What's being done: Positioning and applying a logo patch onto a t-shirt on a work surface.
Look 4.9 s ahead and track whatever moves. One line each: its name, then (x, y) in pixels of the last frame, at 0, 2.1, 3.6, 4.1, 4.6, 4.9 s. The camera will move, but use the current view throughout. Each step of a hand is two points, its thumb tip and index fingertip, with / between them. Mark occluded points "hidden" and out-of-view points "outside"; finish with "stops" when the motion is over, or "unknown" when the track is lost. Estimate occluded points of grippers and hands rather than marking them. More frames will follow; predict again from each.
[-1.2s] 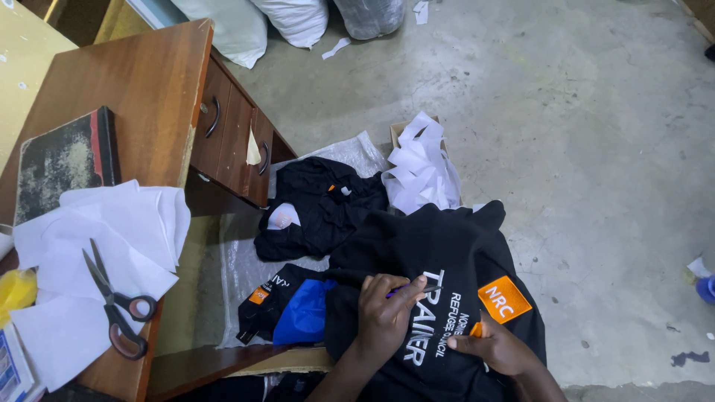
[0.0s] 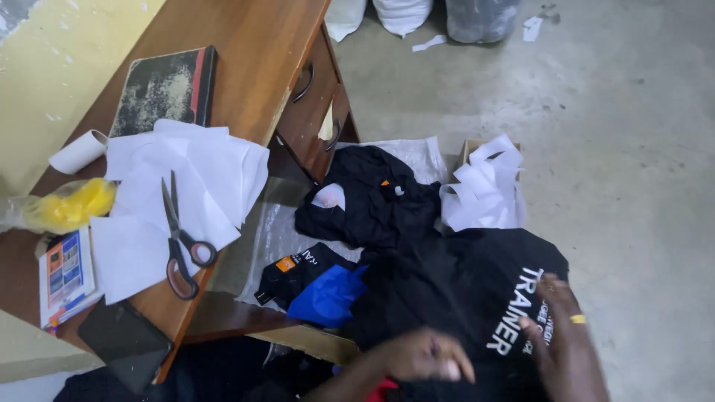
black NRC trainer t-shirt: (475, 301) (488, 256) stops
black NRC trainer t-shirt: hidden (448, 345) (437, 318) (432, 330) (410, 326) (411, 313)
small purple thread snips: (436, 352) hidden hidden (391, 313) (415, 298) (442, 337)
left hand: (454, 370)/(466, 372) (427, 325)/(431, 296) (391, 302)/(395, 274) (409, 307)/(418, 287) (433, 299)/(425, 280) (451, 341)/(447, 303)

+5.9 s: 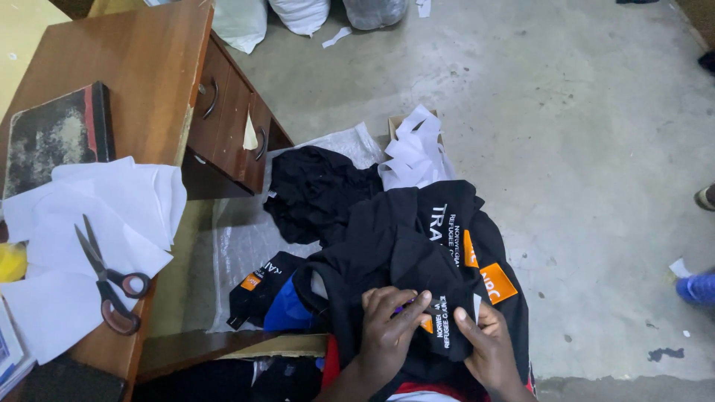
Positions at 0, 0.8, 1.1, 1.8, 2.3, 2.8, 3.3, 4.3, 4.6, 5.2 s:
small purple thread snips: (402, 309) (406, 304) (406, 303) (407, 304) (408, 303) (407, 303) (408, 305) (415, 318) stops
left hand: (427, 312)/(427, 295) (430, 308)/(430, 293) (429, 310)/(430, 293) (426, 303)/(431, 294) (427, 304)/(431, 293) (425, 302)/(431, 294) (424, 303)/(432, 295) (436, 321)/(439, 304) stops
right hand: (456, 310)/(442, 304) (459, 295)/(456, 286) (458, 298)/(456, 292) (456, 300)/(452, 302) (458, 297)/(449, 287) (458, 298)/(449, 289) (455, 301)/(447, 294) (474, 283)/(465, 276) (469, 283)/(461, 281) (467, 283)/(459, 280)

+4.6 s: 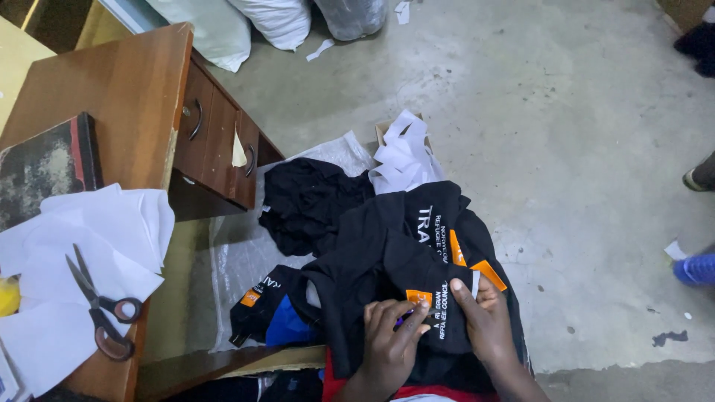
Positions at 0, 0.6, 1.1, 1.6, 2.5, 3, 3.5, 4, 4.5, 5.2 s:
black NRC trainer t-shirt: (385, 294) (384, 293) (383, 295) (384, 296) (383, 297) (384, 298) (387, 299) (390, 301) (397, 310) (412, 292)
small purple thread snips: (402, 319) (402, 317) (402, 317) (404, 317) (402, 315) (414, 313) (411, 300) (390, 305) (344, 294) (300, 284)
left hand: (426, 323)/(426, 305) (427, 322)/(426, 305) (424, 325)/(426, 304) (428, 325)/(428, 303) (425, 314)/(425, 304) (418, 308)/(422, 300) (413, 302)/(417, 283) (395, 315)/(398, 283) (357, 269)/(352, 244) (308, 286)/(319, 283)
right hand: (454, 281)/(446, 280) (452, 281)/(445, 279) (452, 283)/(444, 279) (452, 282)/(447, 279) (449, 286)/(443, 278) (455, 284)/(449, 276) (452, 309)/(450, 276) (453, 304)/(459, 274) (444, 353)/(439, 311) (507, 242)/(507, 224)

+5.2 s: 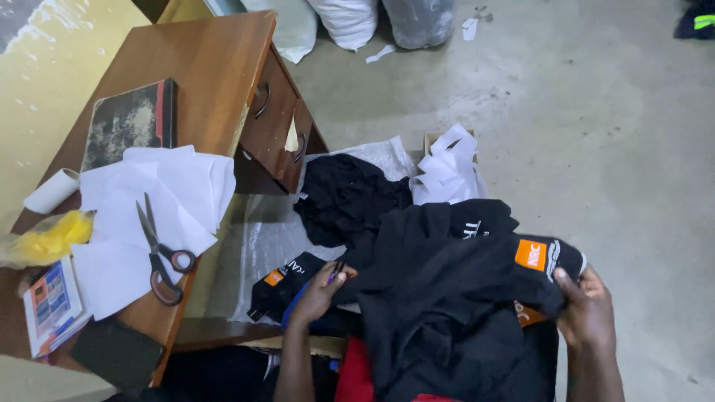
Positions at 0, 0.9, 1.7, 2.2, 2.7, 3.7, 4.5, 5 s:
black NRC trainer t-shirt: (447, 301) (410, 277) (428, 275) (446, 279) (460, 280) stops
small purple thread snips: (336, 270) (442, 375) (419, 368) (406, 364) (464, 311) (446, 297) (445, 294) (447, 310)
left hand: (344, 274)/(354, 274) (448, 383)/(475, 364) (439, 346)/(462, 331) (421, 371)/(441, 361) (471, 320)/(480, 293) (464, 310)/(477, 290) (462, 304)/(474, 286) (470, 319)/(481, 303)
right hand: (557, 272)/(558, 255) (475, 330)/(460, 318) (490, 301)/(480, 294) (486, 306)/(486, 289) (507, 313)/(503, 292) (504, 313)/(512, 281) (500, 313)/(507, 285) (502, 311)/(509, 288)

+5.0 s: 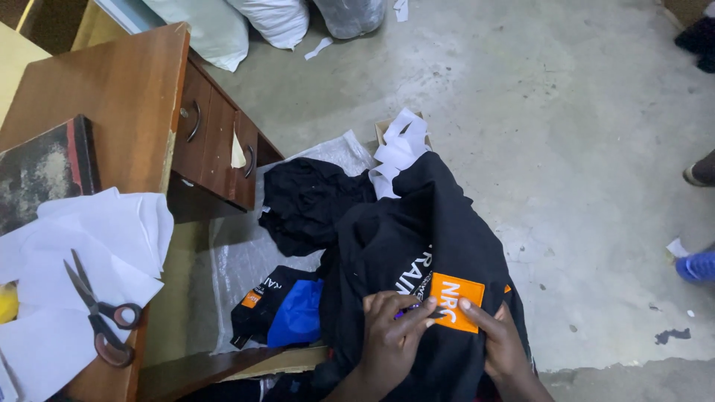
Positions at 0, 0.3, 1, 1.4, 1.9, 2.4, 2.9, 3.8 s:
small purple thread snips: (406, 313) (407, 313) (409, 307) (419, 317) (407, 309) (395, 308) (384, 301) (382, 303)
left hand: (431, 315)/(436, 299) (433, 317)/(438, 300) (430, 317)/(439, 301) (434, 316)/(438, 302) (428, 311)/(435, 299) (410, 308)/(411, 283) (401, 314)/(403, 296) (406, 308)/(406, 295)
right hand: (461, 299)/(466, 272) (460, 299)/(464, 269) (460, 299)/(460, 276) (456, 302)/(455, 283) (453, 303)/(455, 278) (479, 306)/(460, 286) (473, 288)/(455, 279) (477, 283)/(456, 286)

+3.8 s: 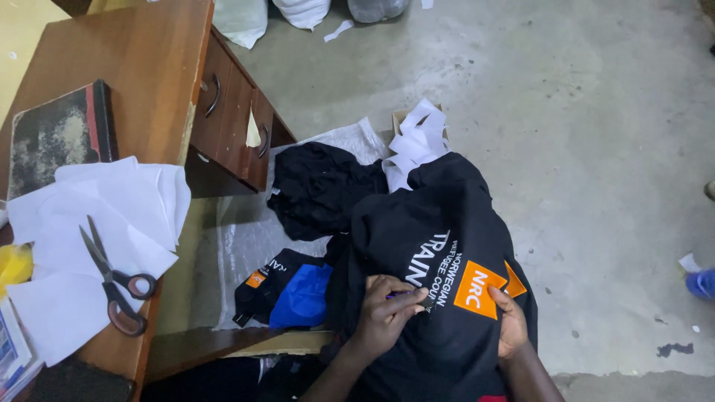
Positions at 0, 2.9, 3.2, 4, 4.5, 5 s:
small purple thread snips: (399, 296) (409, 294) (414, 304) (413, 294) (410, 300) (417, 299)

